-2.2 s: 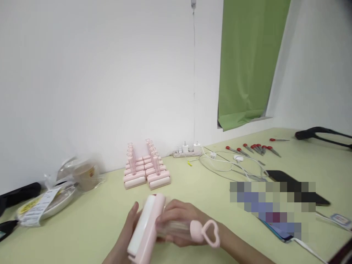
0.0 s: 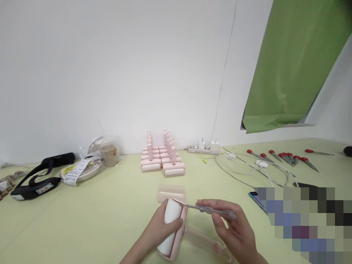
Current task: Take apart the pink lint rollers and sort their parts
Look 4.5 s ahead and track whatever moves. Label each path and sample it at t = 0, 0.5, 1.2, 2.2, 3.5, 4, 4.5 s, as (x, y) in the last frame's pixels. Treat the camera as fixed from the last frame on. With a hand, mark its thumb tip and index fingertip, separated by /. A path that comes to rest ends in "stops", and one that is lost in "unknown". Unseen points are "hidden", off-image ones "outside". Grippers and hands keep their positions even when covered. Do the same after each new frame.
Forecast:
white lint roll: (170, 226) (186, 229) (205, 202) (163, 200) (166, 163) (176, 192) (126, 189)
translucent pink roller cover: (171, 194) (171, 194) (171, 194) (171, 194) (171, 194) (179, 200) (130, 196)
pink roller frame: (179, 231) (197, 236) (212, 217) (218, 194) (218, 194) (218, 194) (200, 196)
clear roller handle tube: (201, 241) (220, 249) (226, 220) (233, 212) (233, 212) (233, 212) (213, 203)
pink heart-shaped handle cap: (224, 252) outside hidden (255, 230) (255, 230) (255, 230) hidden
clear-handled screwdriver: (215, 211) (229, 222) (233, 221) (203, 204) (169, 182) (227, 162) (211, 203)
left hand: (179, 220)/(181, 204) (196, 223)/(197, 212) (213, 201)/(206, 195) (169, 200)/(166, 188) (164, 159)/(159, 156) (180, 197)/(178, 185) (143, 187)/(140, 176)
right hand: (215, 216)/(212, 207) (222, 223)/(217, 218) (223, 209)/(212, 201) (185, 199)/(178, 202) (167, 189)/(165, 179) (223, 162)/(217, 161) (213, 205)/(211, 202)

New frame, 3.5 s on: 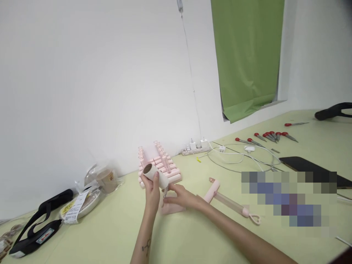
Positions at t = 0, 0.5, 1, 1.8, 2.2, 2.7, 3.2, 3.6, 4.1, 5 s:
white lint roll: (156, 176) (175, 200) (128, 211) stops
translucent pink roller cover: (173, 206) (178, 207) (131, 217) stops
pink roller frame: (212, 191) (212, 191) (198, 198) (175, 213) (180, 197) (148, 204) (162, 199) (175, 195) (193, 189) (193, 189)
clear roller handle tube: (229, 203) (229, 203) (211, 201) (189, 214) (195, 199) (200, 197) (197, 186) (173, 217) (187, 230) (190, 197)
pink heart-shaped handle cap: (251, 216) (251, 216) hidden hidden hidden (236, 208) (196, 181) (171, 192) (187, 206) (207, 183)
clear-handled screwdriver: (166, 192) (210, 159) (210, 201) (191, 216) (198, 201) (211, 194) (207, 187) (207, 203) (195, 196) (212, 171)
left hand: (155, 172)/(150, 170) (180, 204)/(178, 192) (143, 204)/(139, 194) (179, 203)/(176, 196) (184, 190)/(182, 180) (155, 199)/(158, 193) unknown
right hand: (165, 200)/(163, 191) (206, 160)/(202, 160) (212, 202)/(210, 200) (193, 215)/(186, 214) (195, 202)/(188, 201) (201, 201)/(195, 202) (203, 183)/(191, 175) (191, 197)/(184, 196) (185, 191)/(188, 197) (202, 171)/(204, 176)

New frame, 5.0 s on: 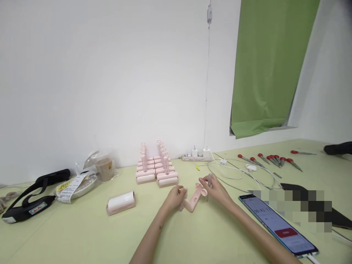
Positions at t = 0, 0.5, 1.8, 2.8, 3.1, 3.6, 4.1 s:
white lint roll: (168, 181) (168, 181) (166, 182) (172, 244) (174, 245) (172, 236) (165, 203)
pink roller frame: (195, 198) (207, 199) hidden (206, 183) stops
pink roller frame: (168, 177) (168, 177) (174, 183) (182, 249) (184, 252) (184, 247) (189, 244)
clear roller handle tube: (183, 202) (200, 198) hidden (199, 183) stops
clear roller handle tube: (166, 166) (166, 166) (198, 179) (199, 250) (201, 251) (206, 250) (211, 249)
pink heart-shaped handle cap: (203, 191) (213, 208) hidden (213, 191) stops
clear-handled screwdriver: (210, 181) (221, 175) (208, 185) (212, 234) (211, 234) (207, 248) (202, 215)
left hand: (186, 188)/(184, 187) (217, 218)/(201, 188) (158, 199)/(150, 184) (183, 223)/(181, 220) (187, 229)/(185, 221) (184, 222)/(178, 214) (171, 205)/(167, 199)
right hand: (200, 179)/(201, 184) (213, 165)/(207, 172) (195, 179)/(194, 176) (191, 224)/(191, 226) (191, 222)/(190, 224) (190, 228)/(185, 234) (185, 208)/(181, 214)

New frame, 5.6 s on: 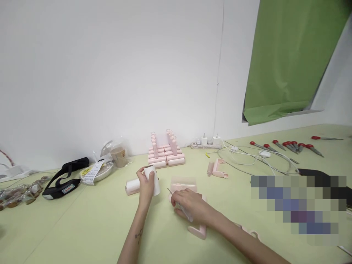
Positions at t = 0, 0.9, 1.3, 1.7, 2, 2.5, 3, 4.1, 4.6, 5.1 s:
white lint roll: (152, 181) (186, 178) (174, 191) (141, 182) (137, 180) stops
translucent pink roller cover: (184, 186) (184, 186) (177, 197) (142, 188) (138, 187) stops
pink roller frame: (201, 227) (201, 227) (201, 227) (201, 227) (204, 212) (185, 202) (185, 195) (200, 163) stops
clear roller handle tube: (226, 222) (226, 222) (226, 222) (226, 222) (216, 215) (198, 203) (199, 195) (189, 199) (191, 202) (190, 196)
pink heart-shaped handle cap: (251, 234) (251, 234) (251, 234) (251, 234) hidden hidden hidden (184, 178) (196, 192) (218, 180)
clear-handled screwdriver: (183, 208) (217, 173) (213, 182) (222, 186) (226, 216) (209, 203) (211, 197) (217, 179) (209, 196) (226, 174)
left hand: (151, 171)/(145, 169) (190, 184)/(191, 171) (176, 200)/(177, 183) (142, 187)/(144, 175) (162, 182)/(161, 187) (192, 193)/(189, 193) (183, 189)/(176, 184) (188, 192)/(190, 183) (192, 203)/(194, 205) (189, 201)/(189, 199)
right hand: (179, 207)/(175, 206) (208, 169)/(203, 169) (205, 176)/(200, 177) (210, 185)/(204, 184) (214, 216)/(214, 214) (193, 203)/(193, 198) (198, 190)/(198, 189) (201, 174)/(194, 175) (198, 186)/(191, 180) (215, 173)/(211, 179)

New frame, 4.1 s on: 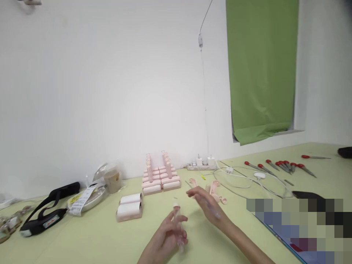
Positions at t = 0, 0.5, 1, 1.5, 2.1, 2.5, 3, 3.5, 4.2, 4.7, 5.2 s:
white lint roll: (172, 185) (172, 185) (172, 185) (172, 185) (168, 186) (166, 203) (156, 240) (169, 243) (169, 245) (169, 239) (167, 237)
translucent pink roller cover: (172, 188) (172, 188) (172, 188) (172, 188) (169, 189) (170, 211) (169, 206) stops
pink roller frame: (171, 180) (171, 180) (171, 180) (171, 180) (167, 181) (169, 201) (165, 237) (177, 249) (179, 252) (179, 247) (178, 249)
clear roller handle tube: (179, 230) (183, 234) (180, 228) (219, 208) (218, 206) stops
clear roller handle tube: (169, 170) (169, 170) (169, 170) (169, 170) (168, 173) (171, 194) (180, 234) (198, 249) (197, 249) (200, 251) (204, 252)
pink heart-shaped handle cap: (176, 205) (189, 222) (210, 207) (215, 198) (220, 190) stops
pink heart-shaped handle cap: hidden hidden hidden hidden (170, 166) (173, 185) (202, 236) (223, 257) hidden hidden (227, 257)
clear-handled screwdriver: (209, 205) (203, 225) (219, 199) hidden hidden hidden (198, 245) (202, 224) (201, 233) (196, 253) (191, 250)
left hand: (181, 221)/(184, 210) (186, 235)/(188, 238) (183, 233)/(182, 230) (217, 210)/(223, 203) (176, 209)/(173, 201) (169, 211)/(158, 197) (159, 207)/(169, 216) (180, 224)/(177, 224) (180, 229)/(177, 223) (178, 224)/(172, 219) (176, 224)/(168, 218)
right hand: (192, 200)/(187, 201) (191, 214)/(184, 206) (209, 198)/(206, 205) unknown

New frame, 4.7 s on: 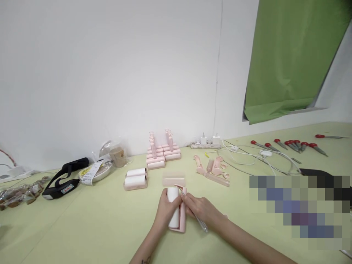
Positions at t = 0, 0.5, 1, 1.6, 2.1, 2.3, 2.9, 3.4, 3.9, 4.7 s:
white lint roll: (173, 207) (171, 205) (168, 175) (161, 172) (141, 179) (145, 180) (176, 177) (175, 178) (138, 192) (136, 180)
translucent pink roller cover: (174, 180) (174, 180) (174, 180) (174, 180) (174, 180) (174, 180) (176, 184) (175, 184) (140, 199) (138, 186)
pink roller frame: (183, 213) (181, 215) (187, 213) (187, 213) (187, 213) (187, 213) (187, 213) (187, 213) (187, 210) (189, 207)
clear roller handle tube: (202, 216) (205, 217) (208, 218) (208, 218) (208, 218) (208, 218) (208, 218) (208, 218) (209, 219) (198, 185)
pink heart-shaped handle cap: hidden (226, 222) (232, 227) (232, 227) (232, 227) (232, 227) (232, 227) (232, 227) (234, 227) (198, 170)
clear-handled screwdriver: (197, 218) (193, 215) (198, 181) (195, 176) (171, 190) (173, 177) (212, 177) (205, 185) (203, 204) (213, 180)
left hand: (182, 195)/(176, 190) (179, 195)/(172, 190) (173, 178)/(170, 172) (164, 177)/(161, 171) (144, 168)/(143, 166) (147, 170)/(147, 166) (184, 188)/(181, 170) (171, 181)/(166, 167) (135, 199)/(133, 188) (193, 193)/(187, 183)
right hand: (186, 205)/(182, 203) (186, 205)/(183, 204) (182, 174)/(183, 179) (180, 171)/(179, 175) (162, 195)/(161, 190) (166, 174)/(169, 173) (200, 169)/(200, 173) (193, 177)/(193, 181) (198, 223)/(192, 202) (198, 174)/(195, 171)

